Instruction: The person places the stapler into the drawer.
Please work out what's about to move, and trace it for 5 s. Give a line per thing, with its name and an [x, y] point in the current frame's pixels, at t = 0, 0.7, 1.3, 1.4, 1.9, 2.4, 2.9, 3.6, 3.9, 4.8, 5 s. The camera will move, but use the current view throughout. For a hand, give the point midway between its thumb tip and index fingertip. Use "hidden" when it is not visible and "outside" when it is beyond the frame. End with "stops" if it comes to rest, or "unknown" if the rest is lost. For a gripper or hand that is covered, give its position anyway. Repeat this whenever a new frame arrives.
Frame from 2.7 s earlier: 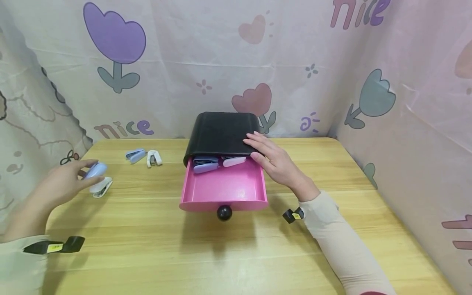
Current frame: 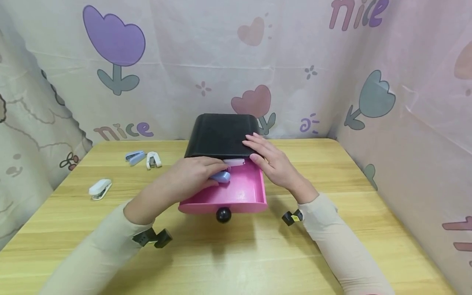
light blue mini stapler: [220, 176] [214, 171] [209, 171] stops
left hand: [218, 179] [203, 174] [201, 174] [198, 173] [176, 158] [149, 149] [126, 155] [105, 171] [100, 178] [103, 183] [105, 183]

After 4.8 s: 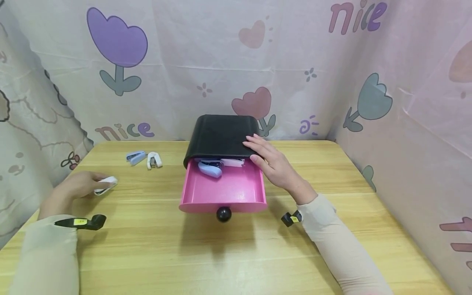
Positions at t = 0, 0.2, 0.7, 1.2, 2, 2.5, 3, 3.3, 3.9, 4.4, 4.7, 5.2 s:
white mini stapler: [105, 185] [108, 183] [111, 176] [115, 164] [131, 154] [143, 156] [166, 162] [171, 159] [208, 165] [232, 176] [241, 178] [244, 176]
left hand: [104, 183] [106, 182] [109, 173] [115, 161] [132, 152] [143, 154] [166, 162] [172, 159] [210, 168] [231, 180] [240, 183] [239, 180]

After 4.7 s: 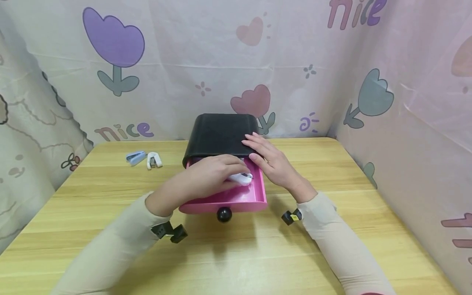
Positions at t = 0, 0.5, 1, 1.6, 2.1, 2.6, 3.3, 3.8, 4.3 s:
left hand: [239, 182] [239, 179] [234, 177] [214, 169] [189, 152] [170, 143] [157, 148] [153, 155] [152, 157]

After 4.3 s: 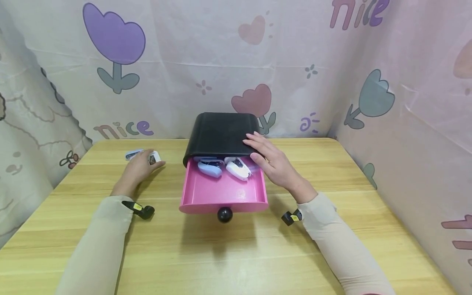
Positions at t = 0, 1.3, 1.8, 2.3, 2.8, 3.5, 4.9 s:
white mini stapler: [155, 158] [147, 161] [142, 159] [141, 148] [152, 140] [179, 146] [212, 180]
left hand: [151, 156] [140, 161] [136, 159] [134, 147] [145, 140] [172, 148] [205, 187]

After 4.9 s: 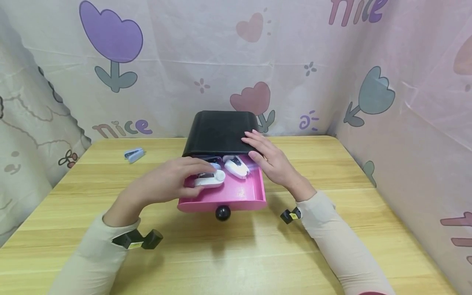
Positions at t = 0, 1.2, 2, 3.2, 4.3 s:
left hand: [203, 186] [182, 162] [159, 145] [135, 147] [126, 154]

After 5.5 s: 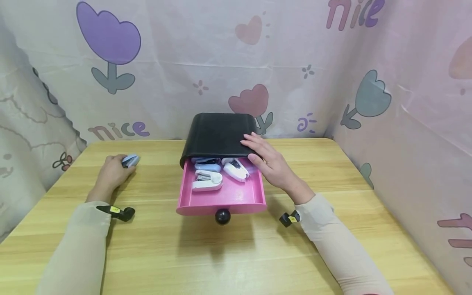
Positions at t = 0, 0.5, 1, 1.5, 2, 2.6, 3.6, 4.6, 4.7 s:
light blue mini stapler: [131, 161] [130, 155] [134, 143] [142, 132] [150, 130] [170, 138] [205, 161] [238, 188] [239, 188]
left hand: [122, 162] [126, 154] [130, 143] [138, 134] [145, 131] [164, 141] [200, 170] [233, 192] [233, 193]

